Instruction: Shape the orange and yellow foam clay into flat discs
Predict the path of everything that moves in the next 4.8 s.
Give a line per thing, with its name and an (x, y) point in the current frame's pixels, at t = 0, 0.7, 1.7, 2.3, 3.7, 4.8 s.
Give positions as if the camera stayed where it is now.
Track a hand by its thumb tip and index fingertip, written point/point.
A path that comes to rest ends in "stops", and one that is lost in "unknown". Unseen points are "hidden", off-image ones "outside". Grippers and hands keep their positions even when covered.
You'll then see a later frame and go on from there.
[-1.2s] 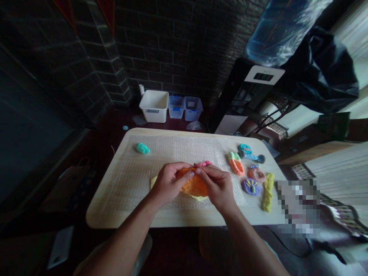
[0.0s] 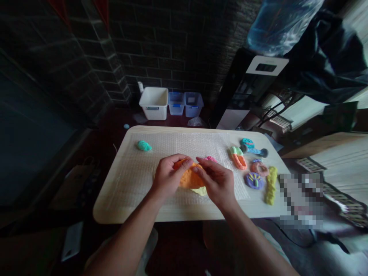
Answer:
orange foam clay: (191, 176) (192, 172) (196, 178) (198, 176) (198, 180) (199, 171)
left hand: (194, 161)/(195, 162) (195, 164)/(196, 166) (198, 165)/(197, 164) (198, 165)/(197, 165) (200, 170)/(200, 172) (201, 168)/(199, 166)
right hand: (195, 168)/(195, 162) (195, 167)/(194, 167) (198, 166)/(198, 164) (202, 162)/(201, 160) (201, 165)/(200, 159) (206, 159)/(206, 162)

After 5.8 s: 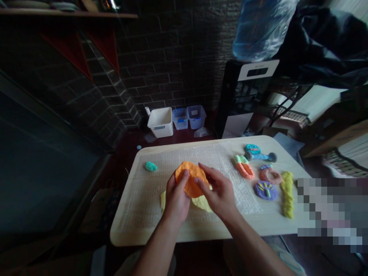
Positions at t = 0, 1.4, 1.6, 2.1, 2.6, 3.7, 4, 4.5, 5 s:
orange foam clay: (191, 179) (183, 186) (183, 186) (181, 187) (181, 187) (186, 187) (187, 186) (185, 187) (182, 186)
left hand: (191, 171)/(188, 168) (191, 177)/(189, 177) (191, 178)/(188, 177) (190, 178)/(187, 176) (189, 178)/(188, 177) (194, 179)/(191, 178) (194, 179)/(192, 177) (191, 178)/(190, 176) (189, 177)/(186, 176)
right hand: (195, 180)/(197, 165) (196, 182)/(189, 170) (196, 183)/(188, 172) (195, 184)/(186, 172) (194, 185)/(186, 174) (197, 181)/(192, 175) (197, 181)/(192, 175) (195, 181)/(191, 174) (194, 186)/(184, 172)

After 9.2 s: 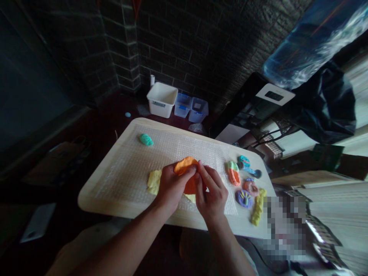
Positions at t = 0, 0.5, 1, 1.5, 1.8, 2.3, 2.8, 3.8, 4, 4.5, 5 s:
orange foam clay: (189, 176) (188, 175) (187, 176) (189, 176) (189, 175) (189, 177) (190, 176) (192, 179) stops

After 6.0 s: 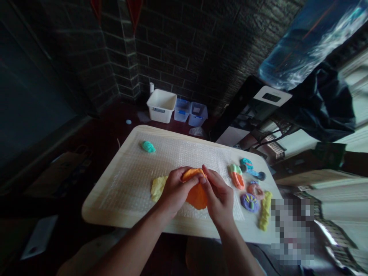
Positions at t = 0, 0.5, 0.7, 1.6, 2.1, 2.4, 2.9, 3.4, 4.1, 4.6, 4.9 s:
orange foam clay: (196, 189) (198, 187) (198, 190) (196, 194) (193, 195) (197, 191) (196, 194) (194, 197) (195, 194) (198, 192) (196, 195)
left hand: (204, 174)/(201, 176) (204, 173)/(201, 175) (204, 176)/(201, 179) (201, 175)/(201, 178) (201, 175)/(202, 179) (202, 175)/(200, 180) (200, 173)/(198, 184) (200, 174)/(198, 187) (200, 176)/(199, 185) stops
right hand: (202, 179)/(200, 167) (205, 179)/(204, 169) (205, 179)/(202, 167) (204, 180)/(200, 169) (201, 182)/(197, 171) (207, 179)/(204, 168) (205, 181)/(202, 168) (200, 183)/(195, 174) (203, 183)/(198, 173) (206, 180)/(203, 171) (204, 184)/(198, 175)

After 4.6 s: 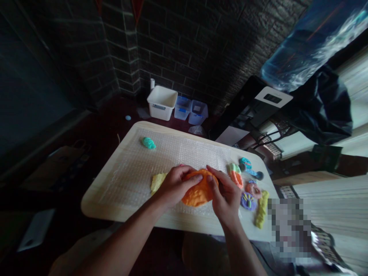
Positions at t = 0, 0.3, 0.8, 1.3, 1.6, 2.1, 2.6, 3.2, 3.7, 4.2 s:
orange foam clay: (198, 189) (196, 191) (196, 194) (196, 193) (198, 188) (195, 190) (197, 186) (196, 192) (196, 184) (192, 181)
left hand: (203, 175)/(202, 180) (202, 178)/(200, 182) (201, 175)/(199, 181) (203, 177)/(200, 181) (203, 172)/(202, 173) (200, 175)/(200, 176) (198, 172)/(199, 176) (200, 175)/(201, 180) (201, 172)/(200, 173) (199, 168)/(198, 170)
right hand: (206, 178)/(204, 169) (204, 181)/(199, 172) (205, 179)/(198, 173) (203, 180)/(196, 174) (208, 178)/(203, 171) (203, 181)/(197, 172) (204, 178)/(201, 171) (202, 180)/(197, 174) (204, 178)/(201, 170) (202, 173)/(199, 170)

